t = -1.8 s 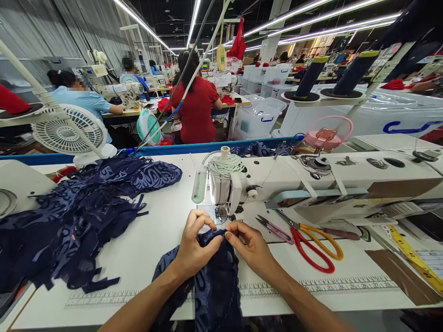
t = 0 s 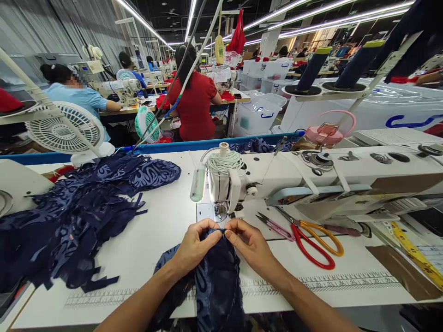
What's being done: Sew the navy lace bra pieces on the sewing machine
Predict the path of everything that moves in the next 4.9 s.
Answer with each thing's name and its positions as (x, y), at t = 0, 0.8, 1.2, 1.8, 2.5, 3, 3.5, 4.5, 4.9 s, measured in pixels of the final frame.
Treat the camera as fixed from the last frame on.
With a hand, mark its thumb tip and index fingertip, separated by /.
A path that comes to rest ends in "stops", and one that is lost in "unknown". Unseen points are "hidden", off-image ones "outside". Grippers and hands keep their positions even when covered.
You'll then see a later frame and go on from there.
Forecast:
navy lace bra with joined cups: (213, 275) (210, 277) (204, 275) (226, 244) (222, 244) (223, 241) (222, 239) (222, 241) (219, 237)
left hand: (222, 230)/(219, 236) (217, 225)/(214, 230) (210, 217)/(215, 231) (221, 235)/(221, 235) (222, 228)/(222, 234) (223, 226)/(220, 233) (222, 225)/(219, 233) (221, 227)/(219, 233) (200, 228)/(208, 220)
right hand: (226, 230)/(226, 235) (207, 253)/(216, 253) (207, 263)/(215, 264) (260, 220)/(255, 219) (225, 230)/(222, 233) (225, 228)/(224, 233) (227, 229)/(223, 232) (228, 228)/(228, 235) (239, 221)/(231, 216)

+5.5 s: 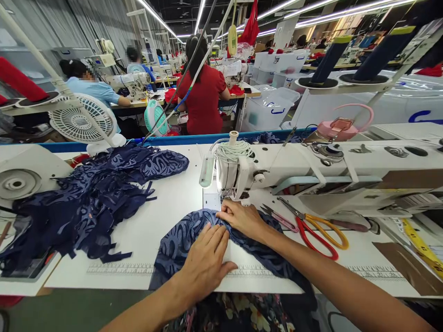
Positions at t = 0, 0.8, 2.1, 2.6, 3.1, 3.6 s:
navy lace bra with joined cups: (225, 229) (222, 226) (224, 221) stops
left hand: (237, 263)/(232, 233) (219, 219)/(215, 212) (220, 213)/(222, 216) (217, 226)/(224, 216) (219, 227)/(225, 216) (213, 225)/(222, 219)
right hand: (220, 211)/(224, 214) (228, 231)/(229, 236) (230, 229)/(223, 222) (232, 225)/(224, 218) (233, 228)/(225, 214) (234, 226)/(227, 218)

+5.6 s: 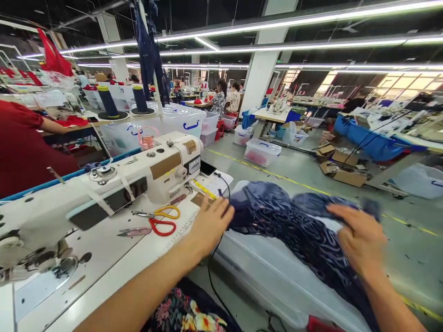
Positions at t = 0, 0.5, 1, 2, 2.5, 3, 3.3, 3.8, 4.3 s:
navy lace bra with joined cups: (305, 210) hidden hidden (257, 207) stops
navy lace bra cup piece: outside outside outside hidden hidden outside outside (14, 307) (11, 300)

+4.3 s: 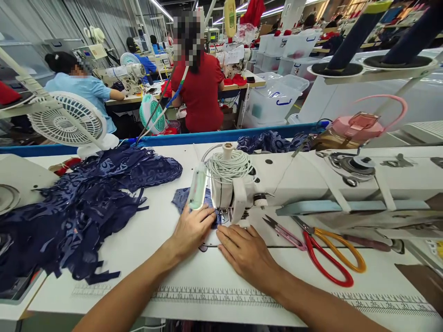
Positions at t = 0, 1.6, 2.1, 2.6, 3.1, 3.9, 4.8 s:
left hand: (210, 218)/(217, 217) (204, 224)/(218, 229) (203, 224)/(217, 229) (199, 214)/(211, 209) (220, 232)/(217, 237) (209, 217)/(212, 226) (212, 222)/(212, 227)

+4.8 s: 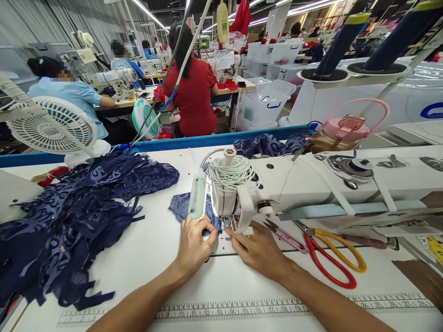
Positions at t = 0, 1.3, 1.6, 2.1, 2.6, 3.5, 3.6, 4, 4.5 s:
navy lace bra cup piece: (194, 209) (193, 210) (193, 212) (189, 204) (189, 200) stops
left hand: (212, 229)/(213, 235) (212, 235)/(217, 236) (210, 239)/(219, 234) (210, 229)/(217, 230) (207, 226)/(217, 226) (202, 225)/(217, 223) (199, 226)/(217, 223) (198, 227)/(218, 223) (202, 229)/(217, 228)
right hand: (235, 234)/(225, 232) (234, 234)/(220, 230) (235, 235)/(219, 230) (248, 229)/(245, 236) (241, 226)/(240, 229) (249, 226)/(248, 237) (251, 223)/(251, 238) (249, 222)/(249, 235) (251, 224)/(245, 231)

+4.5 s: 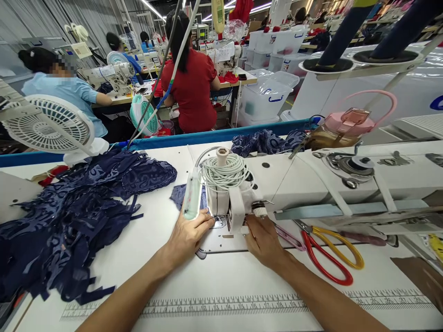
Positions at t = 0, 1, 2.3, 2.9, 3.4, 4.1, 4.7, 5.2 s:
navy lace bra cup piece: (187, 198) (186, 199) (183, 264) (158, 309) outside (146, 298) outside (172, 330)
navy lace bra cup piece: (152, 174) (152, 174) (152, 174) (152, 174) (158, 197) (173, 259) (191, 311) (193, 310)
left hand: (199, 227)/(214, 226) (206, 221)/(210, 222) (195, 268)/(197, 272) (152, 299)/(152, 308) (132, 319)/(133, 325) (150, 263)/(151, 270) (197, 283)/(195, 286) (201, 272)/(198, 276)
right hand: (247, 222)/(241, 229) (243, 222)/(239, 232) (200, 263)/(203, 270) (161, 216)/(158, 218) unknown

